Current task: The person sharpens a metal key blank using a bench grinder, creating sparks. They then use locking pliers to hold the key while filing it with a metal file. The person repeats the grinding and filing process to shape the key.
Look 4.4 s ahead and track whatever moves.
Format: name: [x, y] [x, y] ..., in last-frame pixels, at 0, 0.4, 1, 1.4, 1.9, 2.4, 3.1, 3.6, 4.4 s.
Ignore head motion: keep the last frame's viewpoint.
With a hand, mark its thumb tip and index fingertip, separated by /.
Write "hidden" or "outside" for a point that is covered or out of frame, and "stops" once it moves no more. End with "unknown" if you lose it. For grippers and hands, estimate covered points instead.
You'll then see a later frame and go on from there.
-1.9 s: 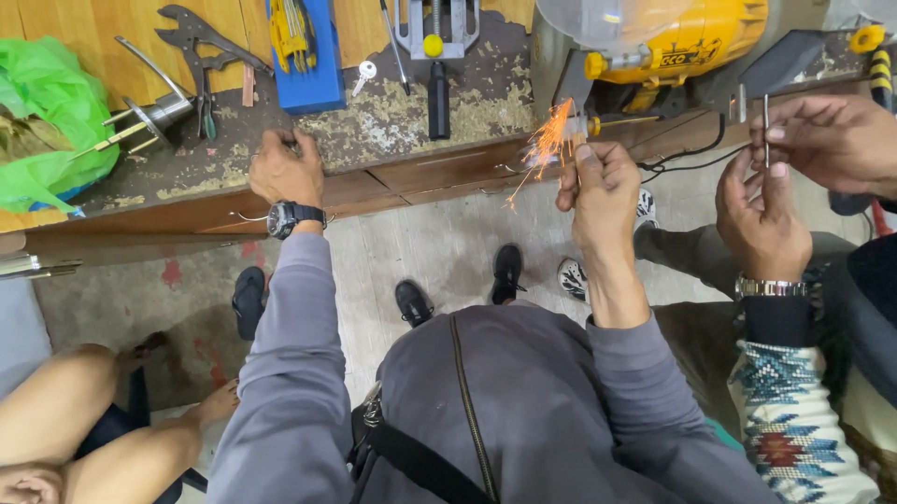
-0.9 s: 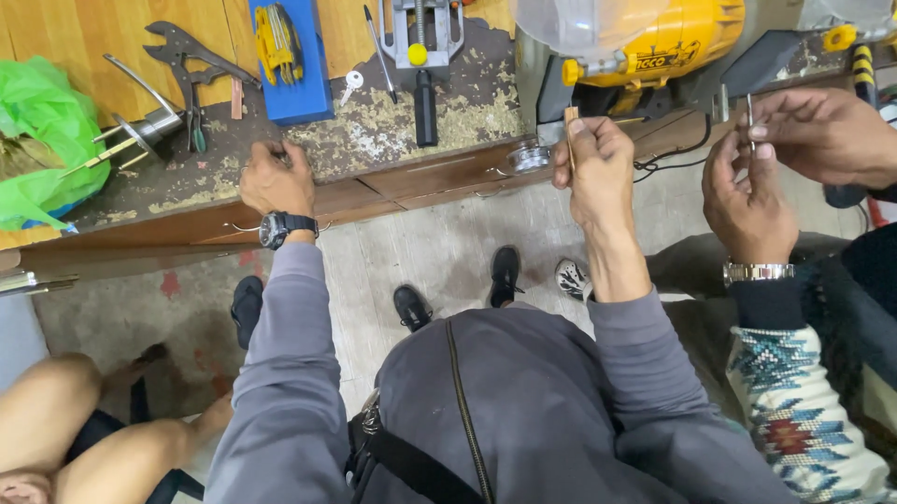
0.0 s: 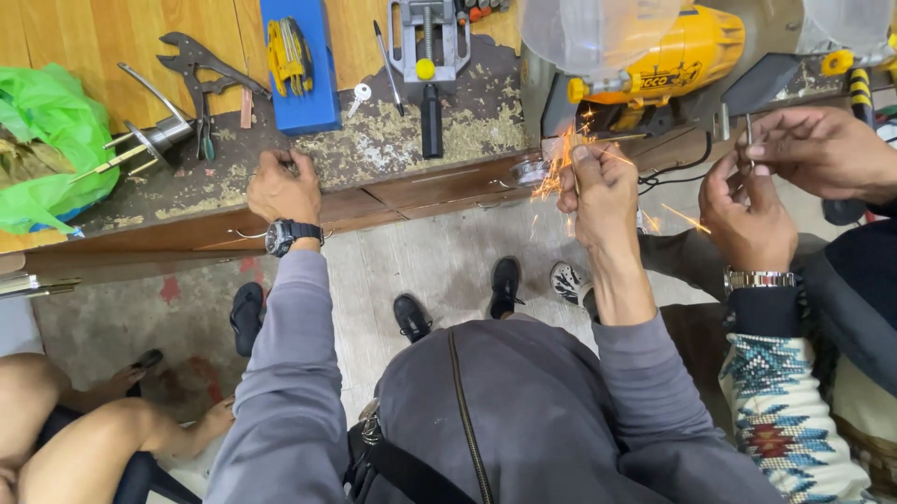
thin metal pick with a tan handle: [576, 144] [579, 156] [572, 176] [564, 141] [565, 137] [565, 136] [568, 156] [569, 160] [568, 163]
right hand: [581, 149]/[573, 155] [585, 164]/[577, 171] [580, 184]/[569, 189] [572, 147]/[562, 153] [571, 142]/[561, 148] [570, 143]/[560, 147] [573, 162]/[566, 170] stops

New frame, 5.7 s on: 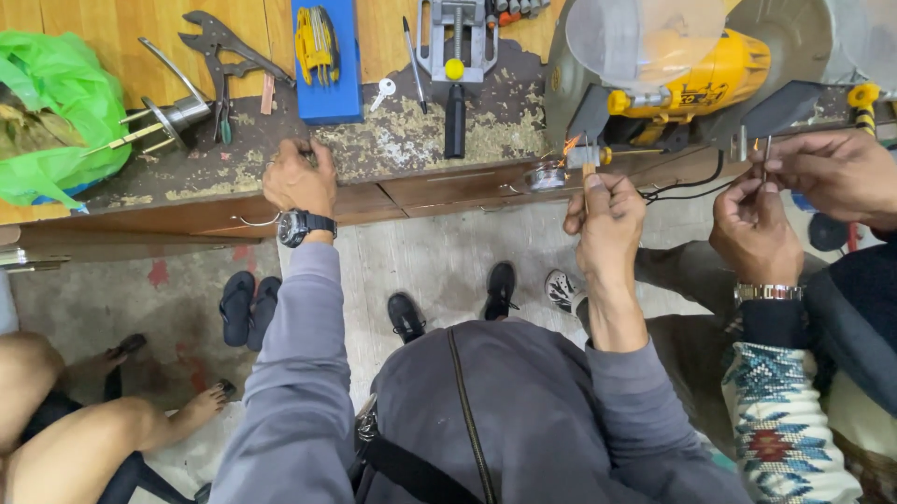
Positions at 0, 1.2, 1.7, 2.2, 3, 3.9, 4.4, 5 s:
thin metal pick with a tan handle: [589, 172] [592, 175] [567, 223] [624, 170] [610, 160] [601, 159] [594, 180] [592, 159]
right hand: [595, 178]/[585, 181] [596, 186]/[586, 189] [570, 232]/[567, 228] [632, 179]/[620, 178] [610, 173]/[604, 184] [598, 170]/[582, 181] [593, 191]/[579, 187] [595, 167]/[575, 174]

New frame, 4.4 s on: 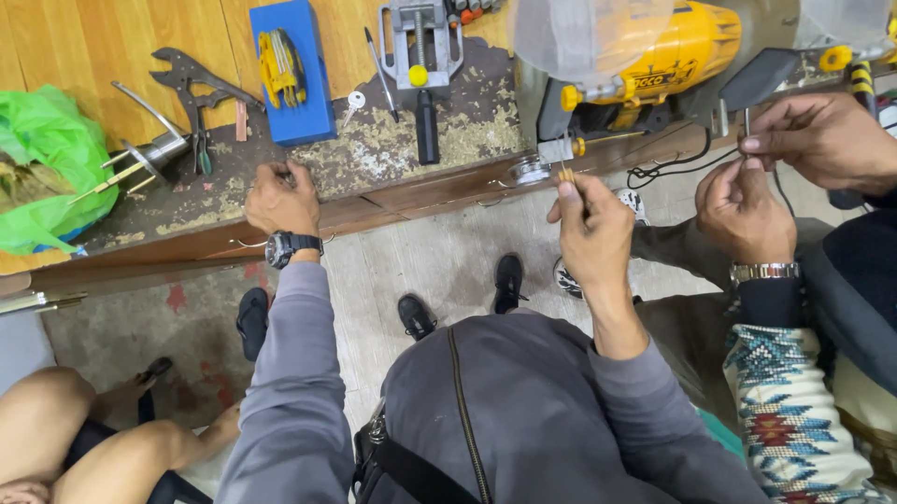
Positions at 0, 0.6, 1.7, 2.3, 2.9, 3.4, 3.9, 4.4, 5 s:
thin metal pick with a tan handle: [566, 176] [563, 155] [561, 157] [558, 155] [560, 151] [562, 155] stops
right hand: [567, 187]/[552, 185] [567, 162]/[548, 171] [559, 169]/[555, 167] [562, 166]/[556, 164] [562, 160]/[557, 159] [564, 164]/[558, 162] [565, 166]/[560, 165] [574, 165]/[568, 163] [573, 166]/[567, 164]

